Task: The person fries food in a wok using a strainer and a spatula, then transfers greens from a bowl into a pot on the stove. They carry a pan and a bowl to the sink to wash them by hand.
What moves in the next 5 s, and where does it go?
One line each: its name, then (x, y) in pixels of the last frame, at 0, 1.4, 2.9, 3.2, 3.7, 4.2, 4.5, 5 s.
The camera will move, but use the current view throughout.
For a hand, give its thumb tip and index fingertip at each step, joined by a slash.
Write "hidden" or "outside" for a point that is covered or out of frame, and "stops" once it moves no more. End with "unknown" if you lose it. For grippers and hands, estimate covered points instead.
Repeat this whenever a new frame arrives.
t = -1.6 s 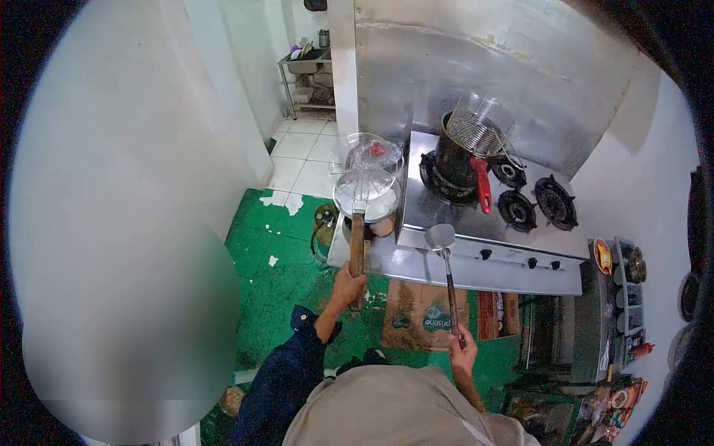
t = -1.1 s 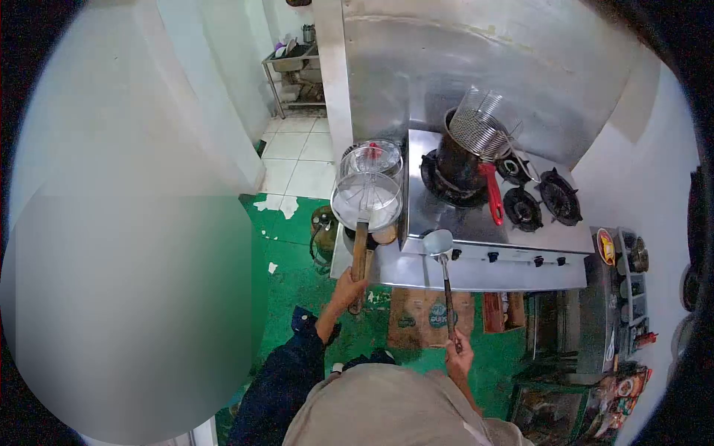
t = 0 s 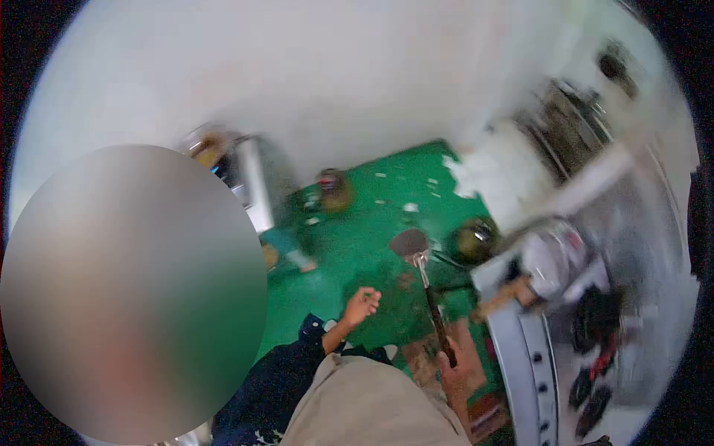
left hand: (375, 294)/(372, 292) (240, 392)/(246, 394) outside outside outside outside outside (316, 353)/(320, 350)
right hand: (439, 355)/(448, 340) (162, 249)/(164, 246) outside outside outside outside outside outside

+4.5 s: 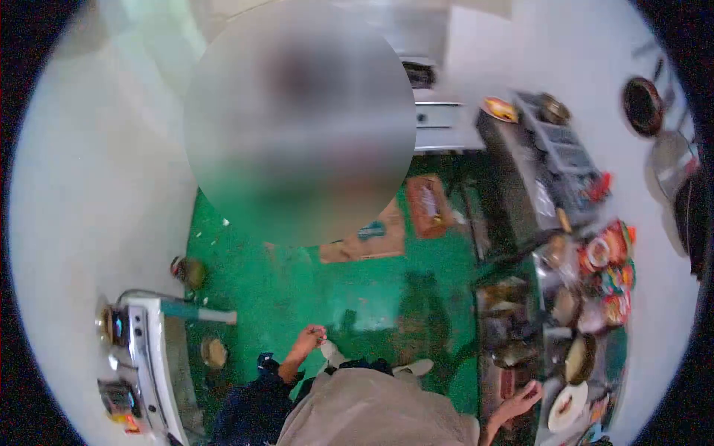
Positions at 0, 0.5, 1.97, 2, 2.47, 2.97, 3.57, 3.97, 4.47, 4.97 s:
perforated steel bowl: hidden hidden hidden hidden (237, 42) (254, 63) (253, 45) (255, 50) stops
leafy greens: hidden hidden hidden hidden hidden (253, 69) (255, 50) (256, 56) stops
left hand: (323, 330)/(323, 329) (211, 285)/(216, 285) (187, 110)/(188, 112) (187, 109)/(188, 111) (207, 82)/(208, 84) (210, 80)/(210, 82) (220, 73)/(220, 76) stops
right hand: (535, 381)/(535, 382) (244, 241)/(246, 234) (216, 69)/(218, 69) (216, 67)/(217, 66) (239, 47)/(240, 46) (261, 63)/(264, 63) (260, 45)/(262, 43) (263, 48)/(265, 49) stops

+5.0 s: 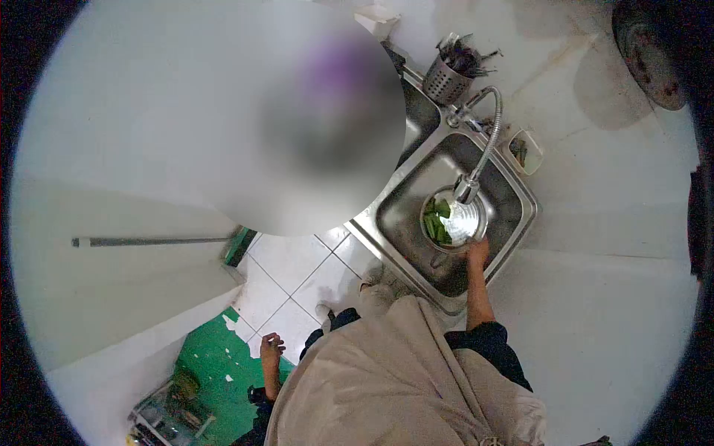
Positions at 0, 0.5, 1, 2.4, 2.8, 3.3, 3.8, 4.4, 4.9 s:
perforated steel bowl: (453, 219) (365, 301) (172, 425) outside outside outside outside outside outside
leafy greens: (437, 221) (359, 308) (183, 428) outside outside outside outside outside outside
left hand: (276, 336)/(275, 335) (242, 368)/(244, 364) (182, 436)/(180, 429) outside outside outside outside outside outside
right hand: (470, 238)/(475, 233) (409, 305)/(409, 297) (165, 407)/(160, 399) outside outside outside outside outside outside

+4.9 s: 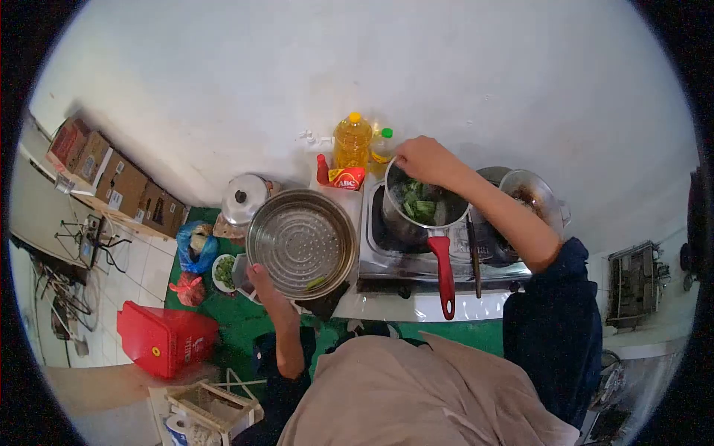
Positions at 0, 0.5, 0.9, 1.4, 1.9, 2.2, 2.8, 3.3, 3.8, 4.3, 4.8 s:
perforated steel bowl: (301, 244) (300, 255) (300, 249) (299, 298) (404, 364) (500, 381) outside outside outside outside outside
left hand: (256, 266)/(258, 253) (254, 270)/(249, 256) (256, 270)/(260, 258) (260, 313)/(261, 299) (390, 360)/(385, 346) (498, 377)/(496, 363) (562, 444)/(562, 439) outside outside outside outside/(540, 438)
right hand: (401, 166)/(403, 165) (310, 293)/(307, 279) (328, 288)/(322, 282) (430, 184)/(428, 177) (599, 367)/(607, 366) (574, 429)/(590, 418) outside unknown

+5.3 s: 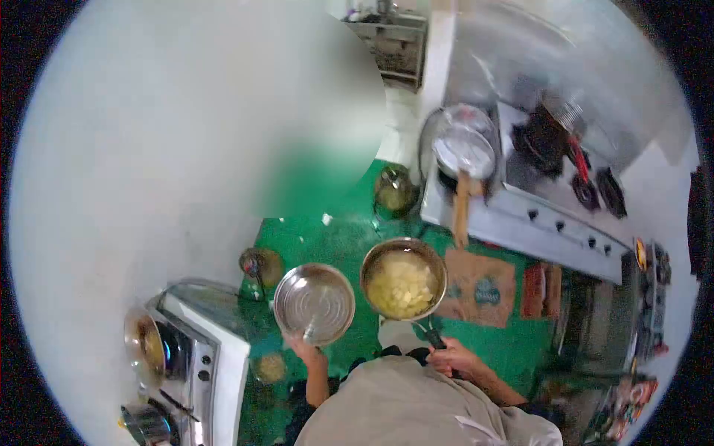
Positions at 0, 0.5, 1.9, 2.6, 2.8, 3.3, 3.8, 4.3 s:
steel saucepan with black handle: (404, 280) (326, 125) outside (406, 0) stops
perforated steel bowl: (314, 304) (252, 205) (373, 16) (393, 18) (396, 20) stops
diced potatoes: (402, 288) (333, 146) (399, 14) (414, 16) (416, 19) (412, 19) (400, 28) (398, 24)
left hand: (302, 332)/(290, 324) (239, 219)/(237, 223) (360, 13)/(359, 19) (385, 15)/(382, 18) (387, 17)/(385, 21) stops
right hand: (427, 362)/(434, 354) (341, 177)/(347, 176) (390, 12)/(391, 12) (408, 15)/(409, 15) (409, 18)/(412, 18) stops

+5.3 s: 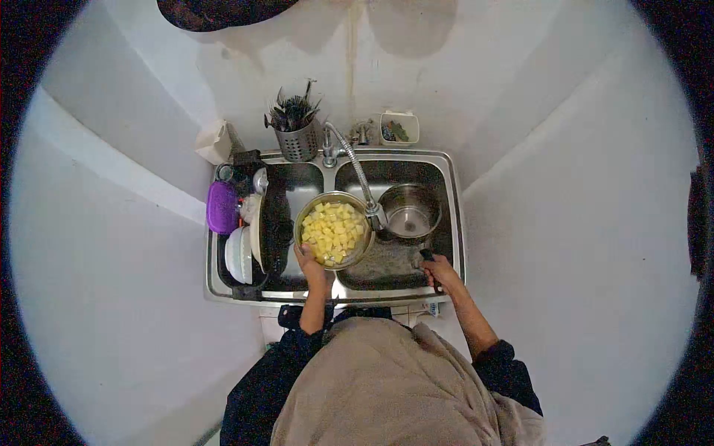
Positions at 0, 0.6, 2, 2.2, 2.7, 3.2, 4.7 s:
steel saucepan with black handle: (408, 214) (385, 211) (388, 188) (388, 188) (388, 188) (381, 195) (415, 319)
perforated steel bowl: (334, 231) (338, 239) (392, 233) (401, 237) (414, 226) (418, 215) (434, 217)
diced potatoes: (332, 231) (337, 239) (396, 235) (401, 243) (417, 223) (416, 214) (426, 225)
left hand: (305, 243)/(303, 235) (306, 248)/(304, 241) (371, 254)/(363, 240) (372, 241)/(367, 230) (405, 263)/(407, 264) (420, 260)/(415, 260) (394, 318)/(384, 313)
right hand: (420, 262)/(423, 261) (405, 252)/(411, 242) (423, 240)/(429, 231) (427, 230)/(426, 221) (438, 236)/(441, 229) (439, 223)/(440, 215) (464, 224)/(459, 221)

